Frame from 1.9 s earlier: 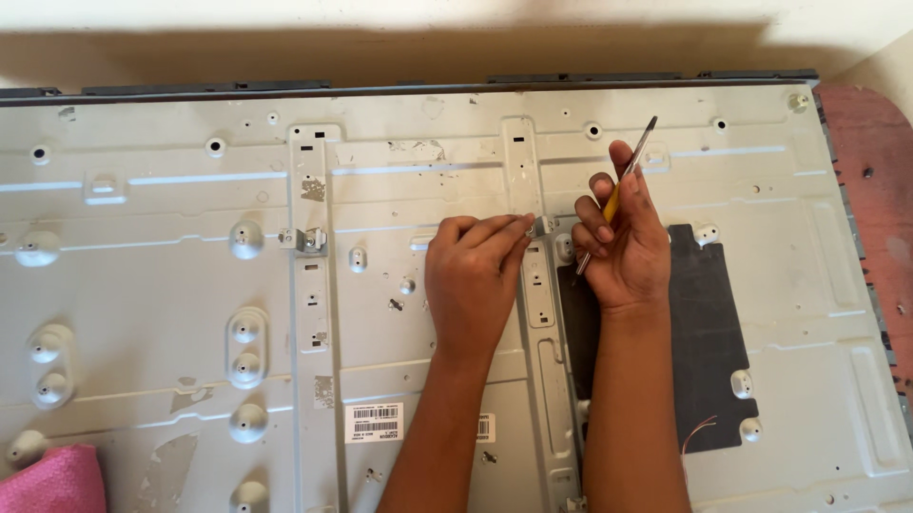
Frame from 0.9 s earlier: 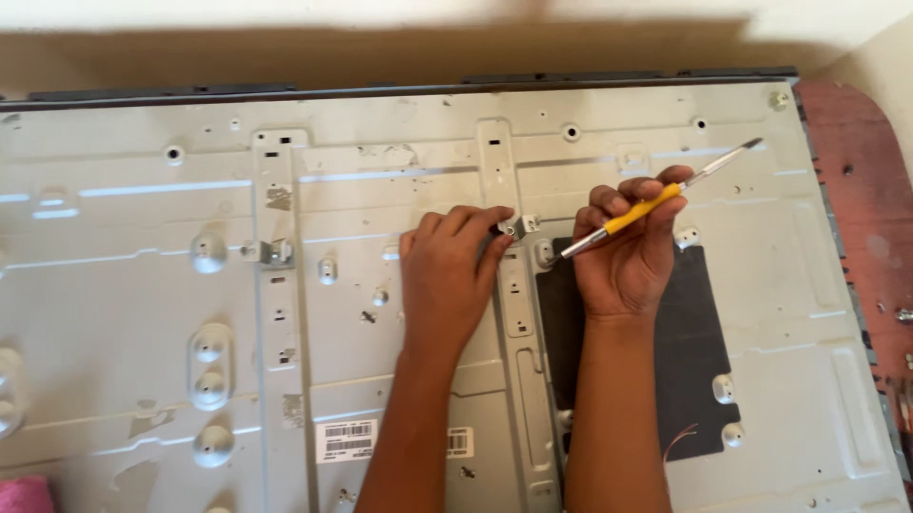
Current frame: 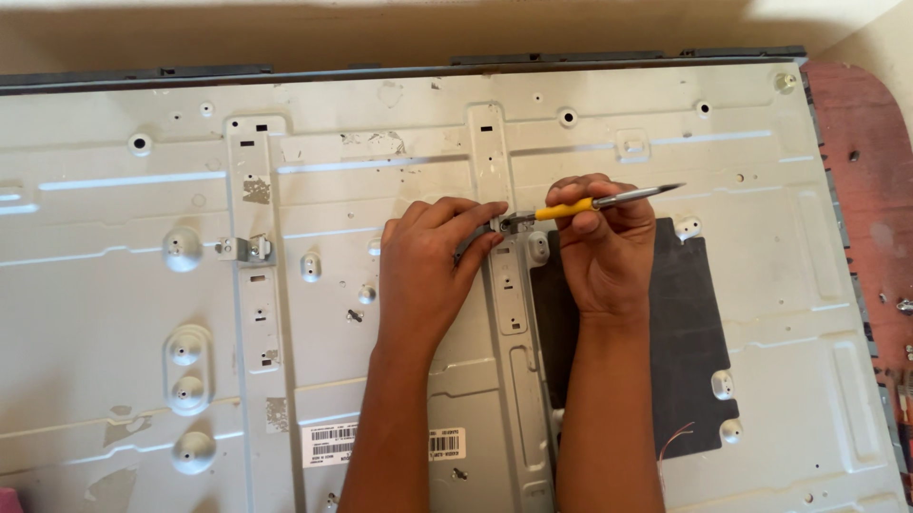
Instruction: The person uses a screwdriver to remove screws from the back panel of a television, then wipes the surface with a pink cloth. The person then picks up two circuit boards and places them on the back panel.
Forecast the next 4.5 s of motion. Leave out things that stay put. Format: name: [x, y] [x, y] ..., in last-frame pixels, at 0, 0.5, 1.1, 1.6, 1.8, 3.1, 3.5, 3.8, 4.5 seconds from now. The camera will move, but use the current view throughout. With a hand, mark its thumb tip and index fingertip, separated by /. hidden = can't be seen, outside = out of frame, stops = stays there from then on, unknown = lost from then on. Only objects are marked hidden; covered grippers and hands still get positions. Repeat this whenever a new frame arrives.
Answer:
yellow-handled double-ended screwdriver: [568, 209] [574, 210] [567, 209] [565, 209] [570, 209] [571, 209] [564, 202] [563, 190] [566, 173]
right hand: [581, 224]/[595, 190] [591, 222]/[605, 188] [582, 221]/[595, 189] [578, 222]/[590, 190] [582, 220]/[595, 188] [581, 225]/[595, 190] [579, 215]/[587, 187] [574, 201]/[586, 160] [569, 187]/[580, 140]

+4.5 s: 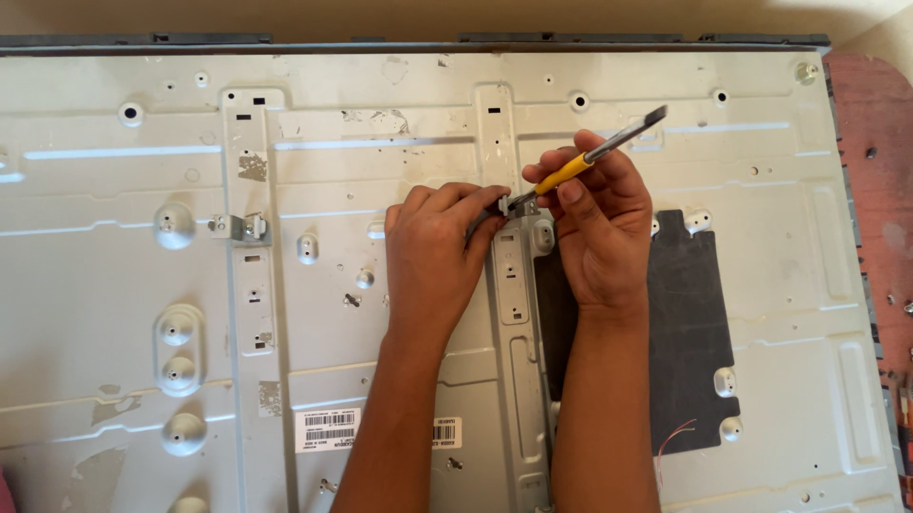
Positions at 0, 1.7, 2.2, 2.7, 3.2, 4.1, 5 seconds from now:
yellow-handled double-ended screwdriver: [565, 172] [565, 160] [565, 164] [560, 163] [565, 168] [548, 170] [534, 184]
left hand: [500, 216]/[502, 188] [494, 213]/[497, 183] [493, 214]/[496, 184] [494, 215]/[496, 185] [497, 216]/[499, 184] [495, 217]/[498, 187] [581, 176]/[568, 133]
right hand: [567, 187]/[581, 138] [564, 172]/[561, 131] [566, 177]/[569, 135] [564, 179]/[569, 141] [554, 180]/[563, 146] [543, 180]/[554, 153] [542, 195]/[531, 197]

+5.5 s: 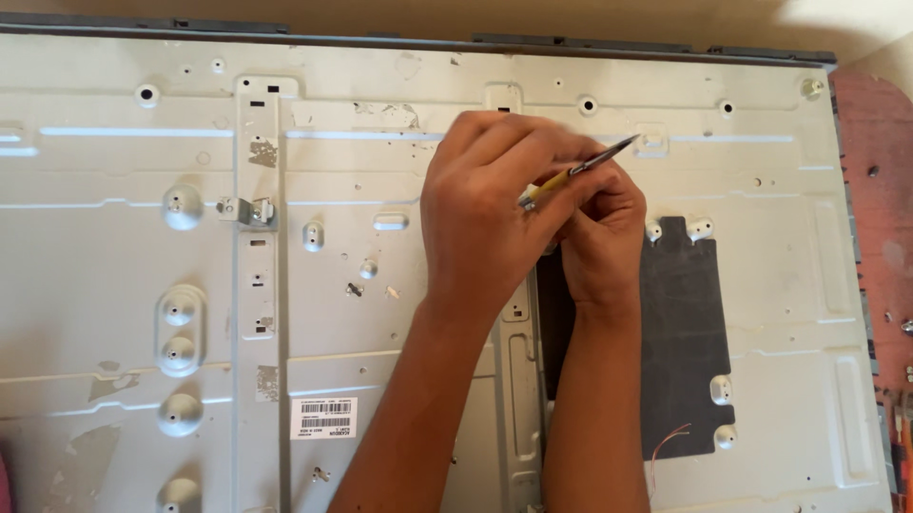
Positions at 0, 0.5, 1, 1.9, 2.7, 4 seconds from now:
yellow-handled double-ended screwdriver: [553, 184] [548, 183] [559, 172] [569, 169] [674, 169] [651, 179]
small metal bracket: hidden hidden hidden hidden [513, 222] [491, 203]
small metal bracket: [250, 211] [250, 211] [250, 211] [250, 211] [250, 211] [242, 229]
left hand: [595, 168]/[580, 141] [589, 177]/[578, 145] [574, 176]/[575, 148] [566, 174]/[595, 143] [535, 230]/[495, 182] [246, 243]/[245, 195]
right hand: [557, 189]/[559, 183] [560, 189]/[553, 184] [562, 187]/[550, 194] [555, 183]/[539, 199] [687, 182]/[681, 152] [661, 191]/[657, 156]

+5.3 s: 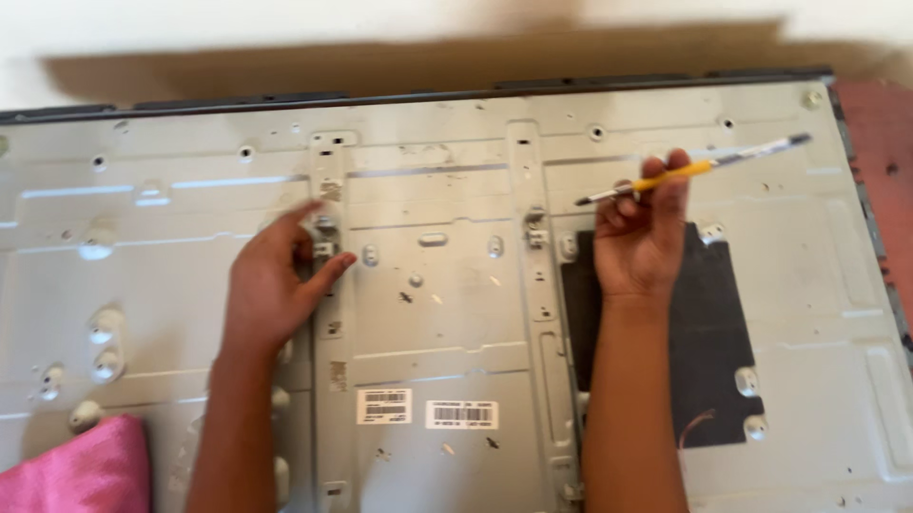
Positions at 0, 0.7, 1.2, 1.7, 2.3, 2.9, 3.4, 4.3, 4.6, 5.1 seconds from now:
yellow-handled double-ended screwdriver: [673, 175] [723, 151] [289, 159] [274, 157] [274, 161] [271, 164] [261, 180] [260, 183] [257, 176] [274, 169]
small metal bracket: [324, 237] [305, 219] [285, 225] [298, 221] [307, 222] [304, 219] [306, 222] [310, 225] [322, 215] [323, 213]
left hand: [352, 259]/[320, 202] [315, 235]/[297, 188] [288, 242]/[270, 193] [290, 238]/[279, 196] [294, 234]/[280, 198] [286, 233]/[264, 177] [259, 214]/[250, 187] [284, 234]/[262, 194] [290, 236]/[266, 194] [288, 237]/[266, 185]
right hand: [680, 187]/[678, 160] [730, 148]/[710, 146] [271, 166]/[286, 141] [259, 173]/[259, 150] [259, 177]/[262, 154] [257, 178]/[258, 157] [253, 198]/[256, 184] [251, 190]/[254, 177] [250, 184]/[255, 168] [267, 177]/[277, 162]

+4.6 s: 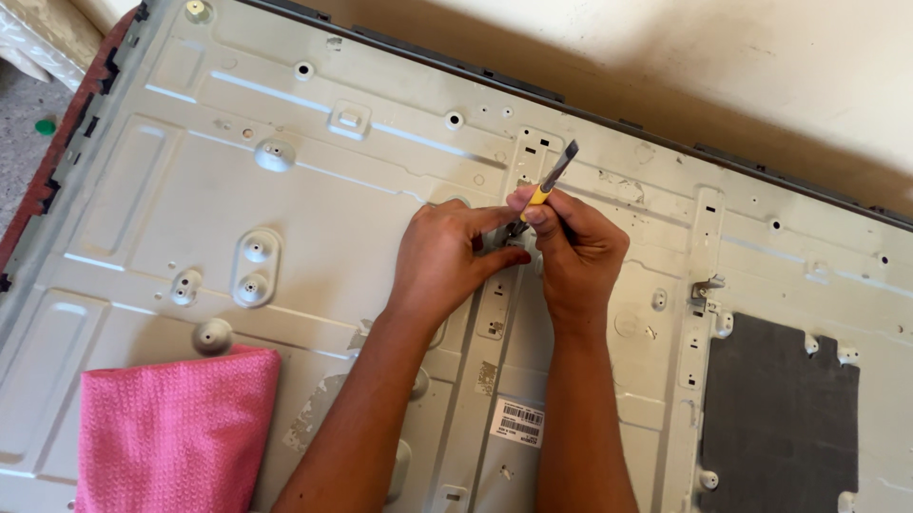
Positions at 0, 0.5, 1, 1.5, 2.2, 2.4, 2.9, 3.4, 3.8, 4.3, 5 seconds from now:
yellow-handled double-ended screwdriver: [536, 201] [551, 199] [643, 241] outside outside outside outside outside outside outside outside
small metal bracket: [511, 235] [511, 233] [491, 252] stops
left hand: [525, 260]/[516, 213] [527, 261]/[526, 207] [489, 272]/[487, 226] outside outside outside outside outside outside outside outside
right hand: [534, 208]/[531, 190] [548, 206]/[549, 192] [680, 241]/[663, 226] outside outside outside outside outside outside outside outside

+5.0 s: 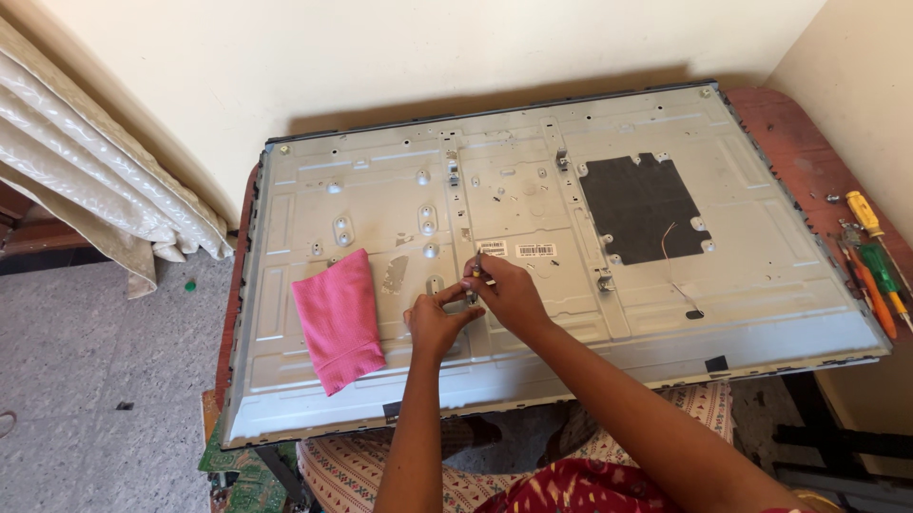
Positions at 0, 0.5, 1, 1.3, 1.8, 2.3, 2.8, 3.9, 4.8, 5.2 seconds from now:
yellow-handled double-ended screwdriver: [476, 271] [484, 274] [482, 276] [484, 276] [479, 278] [480, 277] [480, 279] [465, 279] [476, 269] [647, 225]
left hand: [484, 312]/[468, 288] [484, 314]/[471, 290] [484, 316]/[469, 291] [485, 317]/[470, 292] [483, 315]/[468, 292] [483, 316]/[469, 293] [484, 317]/[469, 295] [467, 275]/[464, 267] [480, 285]/[461, 261] [578, 343]/[580, 326]
right hand: [468, 280]/[471, 274] [474, 285]/[475, 280] [470, 288]/[471, 281] [473, 288]/[475, 282] [468, 289]/[469, 281] [468, 289]/[469, 282] [468, 291]/[470, 284] [460, 294]/[460, 284] [476, 276]/[475, 270] [632, 238]/[635, 229]

